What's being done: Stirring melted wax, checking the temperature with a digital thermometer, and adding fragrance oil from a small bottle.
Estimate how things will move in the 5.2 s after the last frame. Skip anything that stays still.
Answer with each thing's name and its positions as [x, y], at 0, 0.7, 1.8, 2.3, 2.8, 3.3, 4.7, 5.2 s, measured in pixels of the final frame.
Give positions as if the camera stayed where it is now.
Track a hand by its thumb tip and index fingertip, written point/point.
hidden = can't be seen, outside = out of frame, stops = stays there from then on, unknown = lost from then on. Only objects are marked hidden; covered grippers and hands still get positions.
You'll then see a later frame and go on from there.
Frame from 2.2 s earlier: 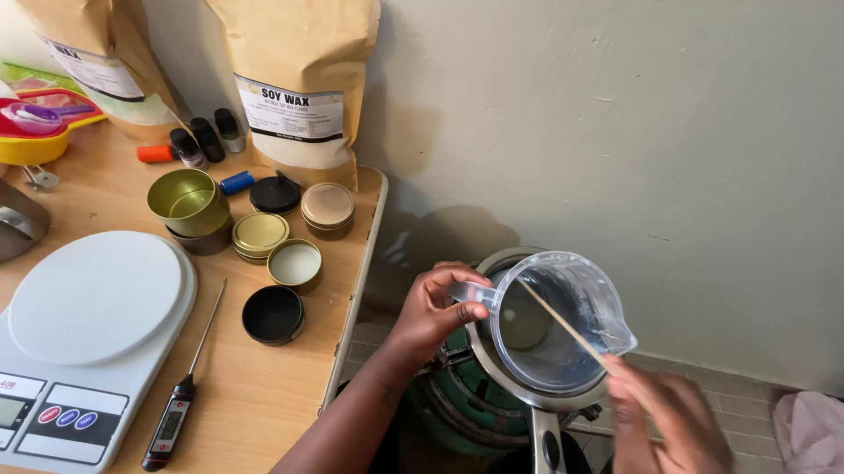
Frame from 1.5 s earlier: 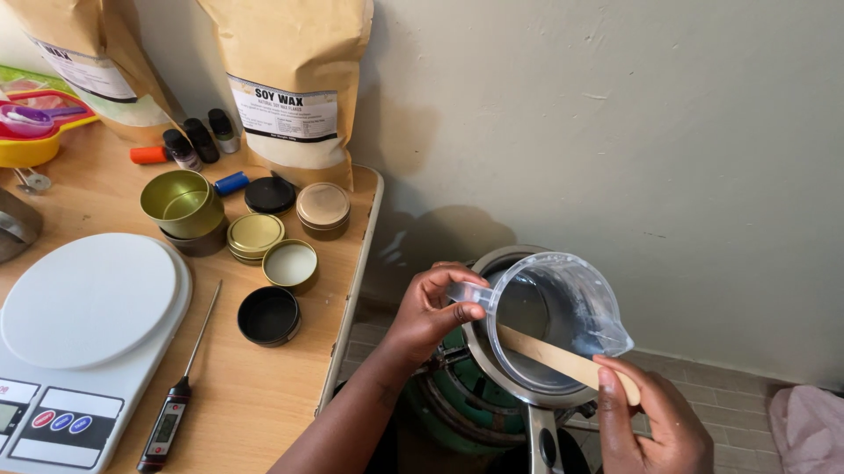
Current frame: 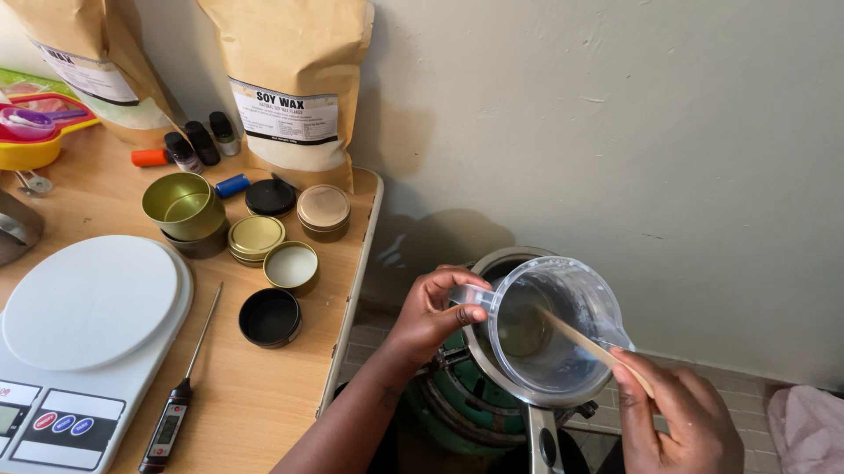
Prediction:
flat wooden stirring stick: [596, 350] [585, 363] [586, 361] [616, 349] [577, 353] [586, 355] [600, 353] [593, 346]
right hand: [620, 388]/[620, 359] [615, 387]/[615, 365] [615, 389]/[613, 360] [672, 391]/[671, 371] [618, 370]/[621, 352] [623, 373]/[627, 358] [630, 374]/[636, 360] [624, 368]/[628, 355]

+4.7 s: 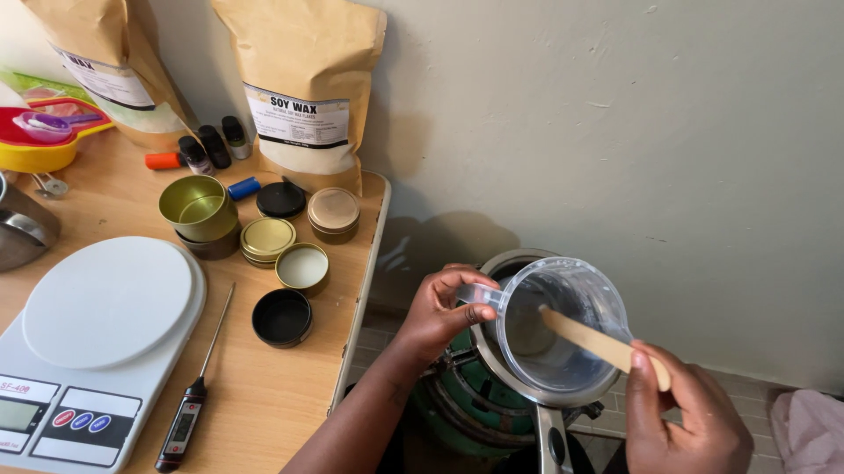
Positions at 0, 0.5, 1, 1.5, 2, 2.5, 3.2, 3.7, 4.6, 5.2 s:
clear plastic measuring jug: [562, 328] [560, 326] [560, 326] [561, 327] [560, 328] [560, 332] [562, 329] [562, 331] [550, 294] [551, 292]
flat wooden stirring stick: [607, 348] [600, 341] [592, 353] [574, 327] [585, 346] [586, 338] [605, 343] [590, 340] [612, 339] [610, 348]
left hand: [494, 317]/[493, 294] [493, 315]/[494, 294] [491, 315]/[493, 293] [495, 315]/[494, 293] [494, 316]/[494, 293] [494, 319]/[494, 298] [495, 317]/[494, 295] [496, 317]/[496, 296] [486, 289]/[483, 267] [486, 286]/[483, 269]
right hand: [636, 367]/[642, 354] [630, 362]/[634, 349] [621, 374]/[618, 357] [611, 381]/[603, 346] [616, 368]/[617, 351] [623, 365]/[625, 345] [629, 378]/[625, 346] [627, 367]/[630, 345] [640, 376]/[650, 353] [644, 386]/[648, 363]

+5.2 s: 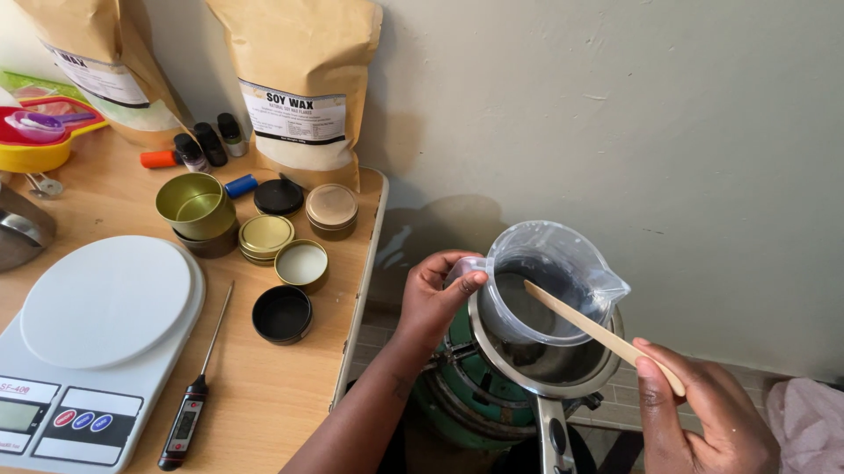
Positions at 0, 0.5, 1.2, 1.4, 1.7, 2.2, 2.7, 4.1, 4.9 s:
clear plastic measuring jug: [547, 284] [550, 287] [559, 299] [559, 306] [559, 304] [559, 315] [558, 317] [566, 321] [593, 340]
flat wooden stirring stick: [605, 337] [608, 340] [609, 340] [610, 340] [615, 347] [615, 348] [654, 383] [588, 383] [653, 414]
left hand: [482, 280]/[479, 263] [486, 284]/[483, 270] [494, 296]/[491, 278] [493, 298]/[492, 280] [494, 297]/[492, 280] [493, 300]/[492, 283] [492, 299]/[490, 283] [499, 312]/[495, 291] [518, 331]/[515, 306]
right hand: [640, 374]/[644, 351] [642, 373]/[647, 353] [644, 373]/[648, 353] [645, 373]/[648, 352] [657, 395]/[658, 362] [653, 394]/[658, 370] [730, 412]/[700, 405] [627, 455]/[626, 421] outside/[696, 473]

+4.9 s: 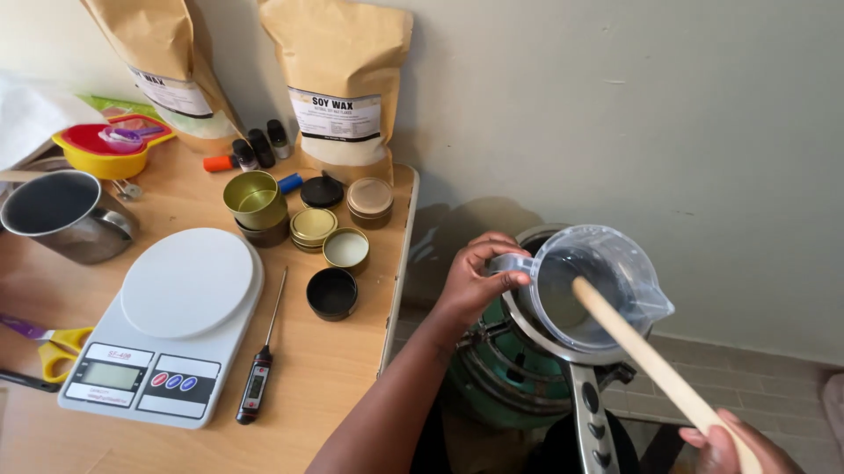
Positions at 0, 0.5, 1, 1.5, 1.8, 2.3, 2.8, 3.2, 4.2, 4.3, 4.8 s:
clear plastic measuring jug: [592, 288] [602, 291] [587, 293] [581, 281] [585, 280] [582, 281] [584, 281] [585, 277] [600, 264] [599, 267] [589, 266]
flat wooden stirring stick: [662, 375] [662, 381] [640, 385] [683, 377] [668, 374] [663, 380] [667, 379] [670, 369] [468, 347] [441, 340] [373, 254]
left hand: [529, 284]/[525, 266] [536, 278]/[533, 261] [526, 281]/[523, 265] [527, 274]/[522, 250] [525, 269]/[524, 254] [524, 272]/[521, 257] [528, 270]/[523, 251] [526, 267]/[522, 254] [543, 258]/[534, 236] [544, 262]/[533, 239] [536, 268]/[526, 241]
right hand: [714, 433]/[704, 426] [728, 443]/[707, 427] [712, 452]/[688, 443] [722, 471]/[705, 441] [720, 466]/[703, 446] [733, 459]/[704, 449] [744, 460]/[699, 453] [735, 470]/[697, 449] [505, 464]/[509, 435] [467, 449]/[456, 416] [356, 317]/[354, 292]

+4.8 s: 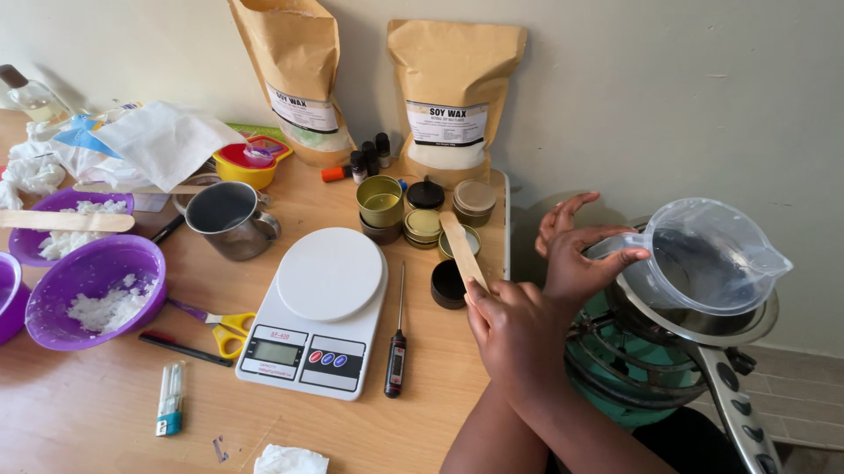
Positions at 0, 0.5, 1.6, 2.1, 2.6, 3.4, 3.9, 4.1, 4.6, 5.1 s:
clear plastic measuring jug: [705, 258] [721, 265] [665, 256] [668, 258] [680, 259] [693, 258] stops
flat wooden stirring stick: [466, 258] [472, 255] [443, 264] stops
digital probe thermometer: [397, 349] [397, 349] [729, 384] [805, 278] [773, 273] [754, 275] stops
left hand: [647, 262]/[632, 237] [641, 257]/[627, 234] [611, 266]/[598, 248] [615, 259]/[602, 247] [629, 257]/[613, 244] [640, 262]/[625, 247] stops
right hand: [476, 306]/[474, 284] [454, 332]/[461, 297] [722, 418]/[740, 384] [821, 294]/outside [815, 288]/[821, 252] [773, 294]/[792, 263] [774, 295]/[797, 266] stops

